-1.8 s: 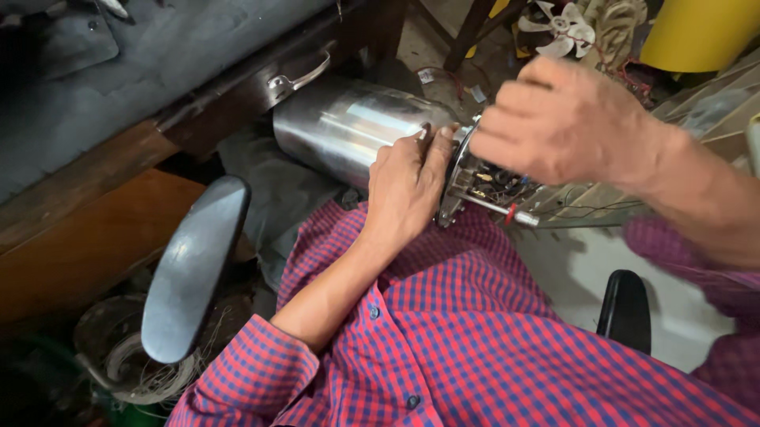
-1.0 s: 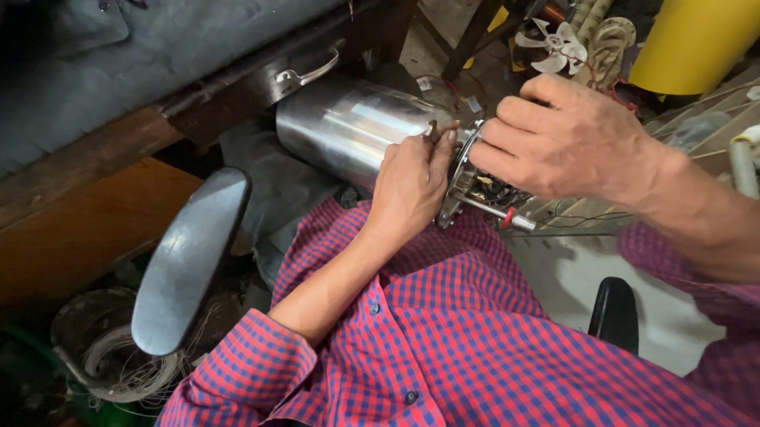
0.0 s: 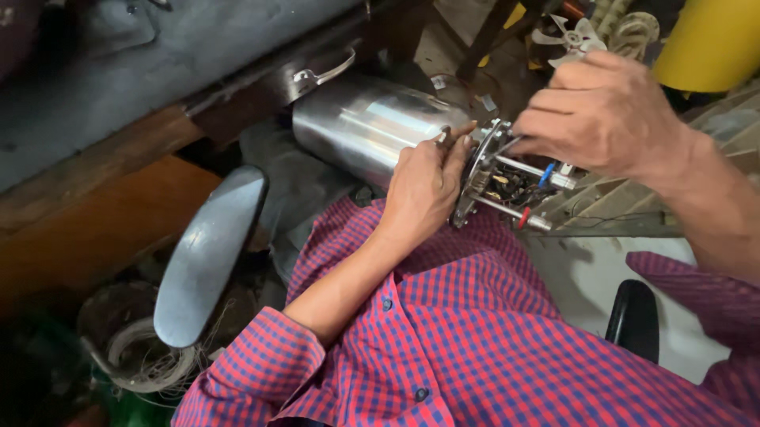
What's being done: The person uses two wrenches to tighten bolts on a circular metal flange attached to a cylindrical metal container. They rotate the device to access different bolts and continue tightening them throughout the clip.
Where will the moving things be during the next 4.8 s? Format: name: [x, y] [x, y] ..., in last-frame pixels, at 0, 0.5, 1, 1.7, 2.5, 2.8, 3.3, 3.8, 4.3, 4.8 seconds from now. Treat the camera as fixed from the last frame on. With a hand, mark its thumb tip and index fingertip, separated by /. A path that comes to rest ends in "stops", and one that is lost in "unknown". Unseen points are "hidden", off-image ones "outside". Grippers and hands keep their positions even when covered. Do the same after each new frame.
steel cylindrical container with flange: [392, 139] [393, 136] [394, 135] [394, 139] [384, 132] [390, 124] [387, 121] [391, 123] [385, 123] [396, 126]
small dull open-end wrench: [443, 138] [443, 140] [439, 148] [439, 147] [453, 82] [473, 58] [487, 63] [483, 82] [434, 121] [414, 174]
shiny combination wrench: [508, 145] [506, 146] [505, 147] [499, 147] [515, 118] hidden hidden hidden hidden [507, 119]
left hand: [465, 139]/[471, 126] [466, 138]/[474, 124] [464, 146]/[472, 131] [464, 145]/[474, 130] [482, 88]/[467, 113] [496, 74]/[484, 95] [494, 94]/[485, 103] [492, 104]/[494, 100] [470, 91]/[493, 107] [443, 151]/[462, 141]
right hand: [515, 152]/[536, 128] [517, 127]/[534, 132] [521, 159]/[534, 133] [505, 147]/[534, 130] [508, 134]/[532, 99] [502, 140]/[525, 107] [497, 138]/[526, 107] [496, 137]/[516, 112] [493, 135]/[519, 108] [507, 120]/[548, 95]

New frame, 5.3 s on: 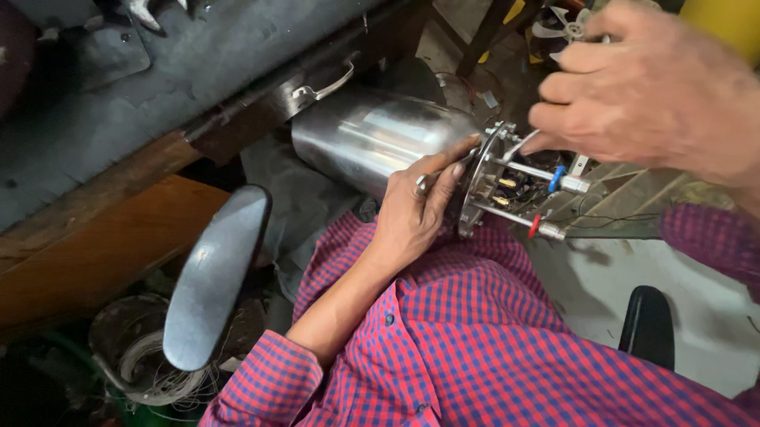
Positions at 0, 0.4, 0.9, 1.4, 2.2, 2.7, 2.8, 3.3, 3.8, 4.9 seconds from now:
small dull open-end wrench: [424, 184] [428, 176] [423, 178] [428, 167] [430, 168] [421, 173] [424, 176] [432, 164] stops
shiny combination wrench: [522, 142] [517, 140] [511, 137] [521, 140] [511, 147] [505, 151] [504, 159] hidden hidden hidden
left hand: [458, 167]/[471, 138] [460, 159]/[472, 133] [454, 163]/[469, 131] [461, 154]/[472, 129] [459, 156]/[471, 112] [451, 167]/[467, 123] [457, 165]/[473, 112] [460, 166]/[475, 123] [459, 166]/[470, 133] [458, 168]/[467, 138]
right hand: [524, 141]/[566, 117] [512, 145]/[524, 123] [508, 154]/[540, 116] [520, 160]/[547, 125] [510, 139]/[526, 135] [503, 171]/[507, 131] [485, 180]/[500, 141] [515, 166]/[529, 151] [510, 168]/[511, 161] [503, 181]/[518, 161]

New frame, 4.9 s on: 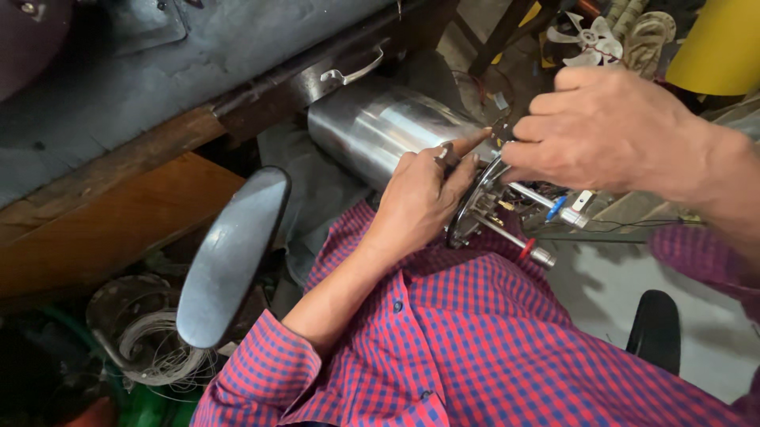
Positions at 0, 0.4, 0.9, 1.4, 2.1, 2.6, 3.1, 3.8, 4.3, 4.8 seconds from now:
left hand: [476, 157]/[485, 129] [473, 156]/[482, 127] [472, 157]/[484, 130] [473, 164]/[481, 138] [471, 162]/[479, 143] [473, 161]/[481, 143] [470, 163]/[479, 150] [474, 164]/[482, 141] stops
right hand: [518, 173]/[535, 153] [505, 185]/[507, 170] [514, 168]/[508, 154] [491, 186]/[515, 150] [507, 190]/[513, 181] [511, 172]/[513, 164] [505, 165]/[511, 157] [509, 186]/[535, 161] [497, 191]/[507, 183] [501, 177]/[517, 163]

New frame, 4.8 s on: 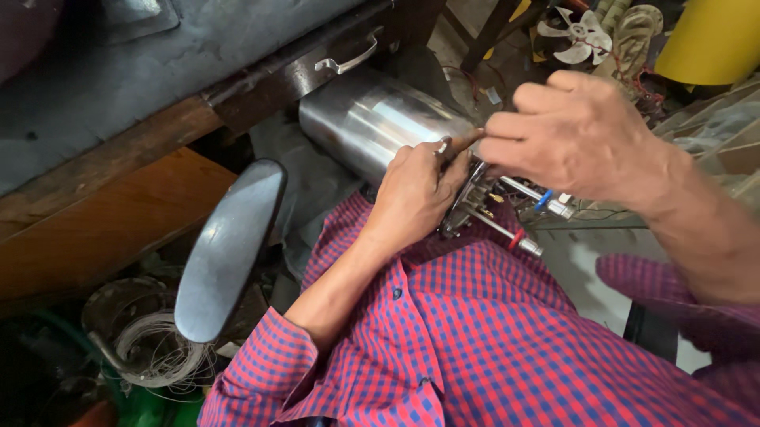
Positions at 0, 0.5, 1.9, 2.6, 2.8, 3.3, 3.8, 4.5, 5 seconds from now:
shiny combination wrench: [503, 169] [502, 169] hidden hidden [507, 148] [523, 152] [511, 152] [493, 153] [507, 143]
right hand: [497, 164]/[512, 149] [514, 178]/[535, 151] [508, 150]/[526, 140] [505, 158]/[536, 135] [506, 157]/[549, 132] [525, 158]/[566, 131] [507, 163]/[521, 152] [504, 167]/[525, 142] [506, 163]/[543, 134]

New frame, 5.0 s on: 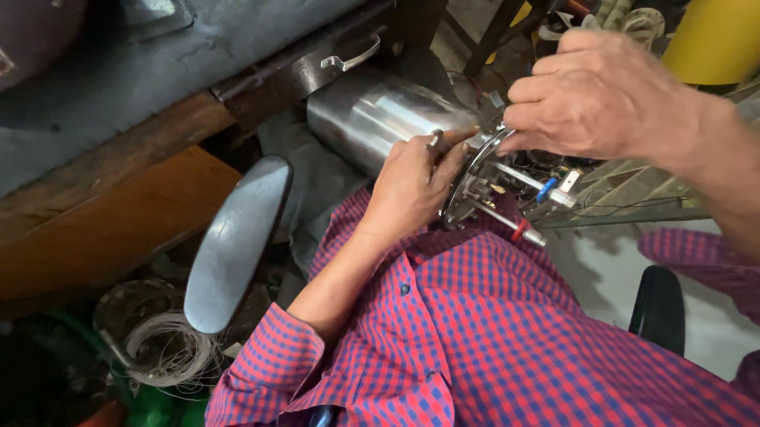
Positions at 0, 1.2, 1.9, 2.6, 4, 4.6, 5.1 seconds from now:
steel cylindrical container with flange: [398, 130] [389, 115] [391, 116] [401, 105] [401, 92] stops
small dull open-end wrench: [435, 142] [422, 127] [470, 64] [453, 112] [439, 103] [444, 98] [440, 93]
shiny combination wrench: [502, 136] [541, 96] [538, 77] [536, 82] [525, 101] [518, 86] [521, 57]
left hand: [462, 149]/[469, 134] [446, 126]/[457, 114] [494, 72]/[494, 68] [476, 110]/[483, 89] [470, 96]/[479, 84] [473, 90]/[482, 77] [470, 85]/[478, 70]
right hand: [502, 156]/[539, 126] [532, 135]/[558, 132] [541, 99]/[531, 103] [544, 101]/[536, 121] [542, 108]/[541, 93] [553, 89]/[548, 88] [541, 73]/[532, 68]

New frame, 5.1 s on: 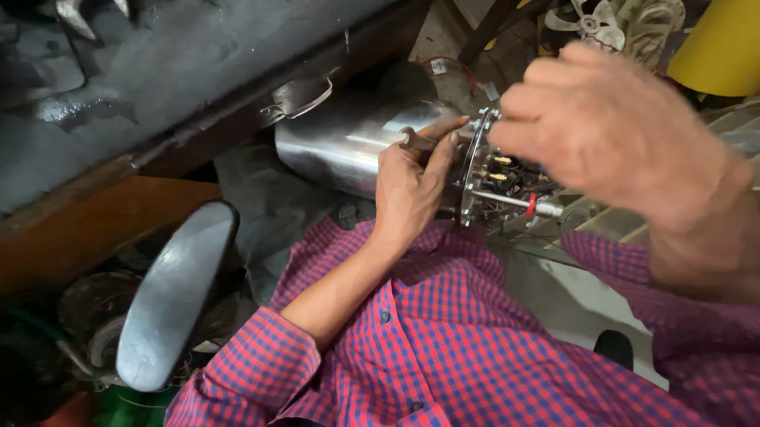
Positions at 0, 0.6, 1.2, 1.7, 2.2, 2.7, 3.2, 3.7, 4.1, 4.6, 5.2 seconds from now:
small dull open-end wrench: [419, 142] [412, 136] [402, 151] [406, 155] [408, 152] [412, 152] [416, 147] [413, 144] [411, 146] [417, 155] [420, 157]
shiny combination wrench: [503, 123] [508, 85] [512, 126] [500, 152] [523, 128] [590, 111] [500, 217] [462, 253] [487, 235] [531, 94] [540, 97]
left hand: [451, 136]/[461, 118] [449, 132]/[459, 113] [437, 147]/[447, 126] [445, 149]/[455, 128] [448, 148]/[456, 125] [448, 146]/[456, 124] [450, 141]/[459, 120] [447, 142]/[453, 121] [444, 144]/[453, 122] [452, 145]/[462, 126] [455, 149]/[466, 125]
right hand: [523, 147]/[513, 141] [502, 133]/[503, 114] [524, 127]/[530, 103] [512, 142]/[514, 137] [539, 124]/[523, 119] [644, 116]/[621, 122] [475, 240]/[486, 227] [473, 240]/[458, 232] [465, 230]/[471, 219] [544, 65]/[535, 53] [550, 56]/[539, 46]

